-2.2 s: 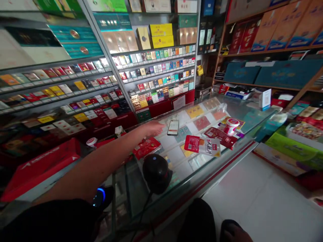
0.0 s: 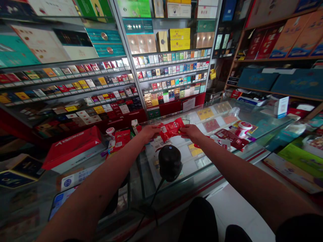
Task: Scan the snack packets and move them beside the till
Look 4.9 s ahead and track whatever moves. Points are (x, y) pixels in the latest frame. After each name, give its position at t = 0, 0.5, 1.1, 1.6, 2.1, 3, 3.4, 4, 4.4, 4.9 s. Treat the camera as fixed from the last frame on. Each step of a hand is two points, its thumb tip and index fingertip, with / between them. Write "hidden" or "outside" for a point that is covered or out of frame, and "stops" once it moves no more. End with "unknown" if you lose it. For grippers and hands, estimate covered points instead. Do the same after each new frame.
red snack packet: (172, 129) (177, 133) (180, 132) (183, 137) (184, 139) (192, 130) (201, 125) (216, 123) (220, 127) (223, 122)
left hand: (164, 130)/(161, 130) (169, 128)/(165, 127) (169, 130)/(167, 127) (172, 135)/(172, 129) (174, 137)/(173, 131) (181, 127)/(181, 122) (193, 122)/(192, 119) (203, 107)/(198, 109) (175, 99)/(170, 105) (156, 129)/(149, 135)
right hand: (178, 128)/(180, 129) (186, 126)/(186, 128) (191, 128)/(192, 123) (198, 133)/(198, 128) (198, 136)/(200, 132) (206, 124)/(208, 121) (216, 116)/(216, 114) (223, 111)/(222, 111) (232, 113)/(233, 112) (232, 110)/(230, 111)

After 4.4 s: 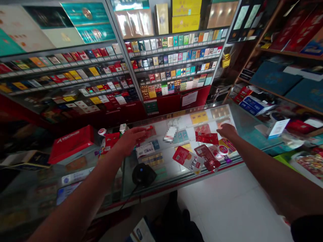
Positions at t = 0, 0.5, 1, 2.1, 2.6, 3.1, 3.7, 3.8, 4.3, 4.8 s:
white snack packet: (145, 149) (145, 149) (145, 149) (161, 144) (164, 143) (160, 149) (162, 149) (163, 150) (164, 154) (166, 154)
left hand: (148, 133)/(147, 132) (118, 174)/(117, 170) (134, 158)/(135, 152) (147, 152)/(152, 137) (146, 144)/(144, 138) (148, 150)/(146, 146) (151, 147)/(149, 144) (151, 147)/(150, 144) (153, 150)/(152, 147) (155, 150)/(154, 146)
right hand: (218, 131)/(220, 129) (212, 136)/(212, 134) (205, 174)/(203, 169) (161, 146)/(163, 146) (166, 145)/(167, 146) (166, 148)/(167, 152) (167, 151)/(168, 152) (167, 152)/(168, 154) (168, 157)/(168, 158) (170, 157)/(170, 158)

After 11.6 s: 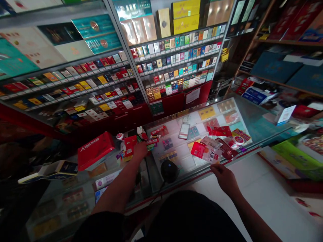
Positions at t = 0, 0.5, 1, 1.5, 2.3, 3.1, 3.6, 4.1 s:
thin red snack stick: (150, 142) (150, 142) (151, 142) (152, 139) (154, 139) (164, 142) (170, 144) (174, 149)
right hand: (212, 168)/(211, 168) (198, 158)/(197, 159) (172, 143)/(170, 144) (162, 139)/(160, 137) (163, 137)/(163, 136) (174, 142)/(175, 139) (180, 146)/(181, 143) (184, 151)/(186, 149)

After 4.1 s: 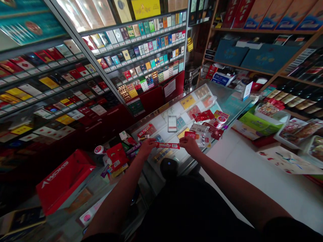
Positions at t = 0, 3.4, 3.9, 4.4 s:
thin red snack stick: (168, 145) (193, 136) (194, 138) (194, 138)
thin red snack stick: (144, 137) (144, 137) (152, 130) (154, 134)
left hand: (159, 143)/(156, 140) (145, 133)/(144, 133) (147, 135)/(149, 133) (150, 140)/(151, 136)
right hand: (178, 145)/(179, 142) (193, 139)/(192, 138) (166, 132)/(165, 131) (158, 132)/(159, 131)

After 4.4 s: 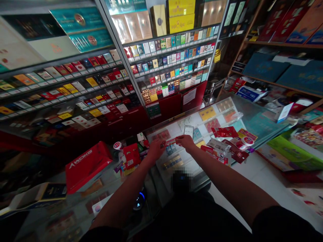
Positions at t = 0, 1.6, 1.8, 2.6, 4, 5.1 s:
thin red snack stick: (171, 142) (190, 152) (192, 155) (193, 159) (216, 156) (216, 155)
left hand: (166, 147)/(166, 143) (180, 150)/(178, 149) (182, 152)/(181, 149) (183, 158)/(183, 151) unknown
right hand: (175, 140)/(176, 139) (201, 152)/(204, 151) (205, 155)/(206, 153) (206, 162)/(208, 160) (225, 156)/(228, 157) (228, 157)/(229, 156)

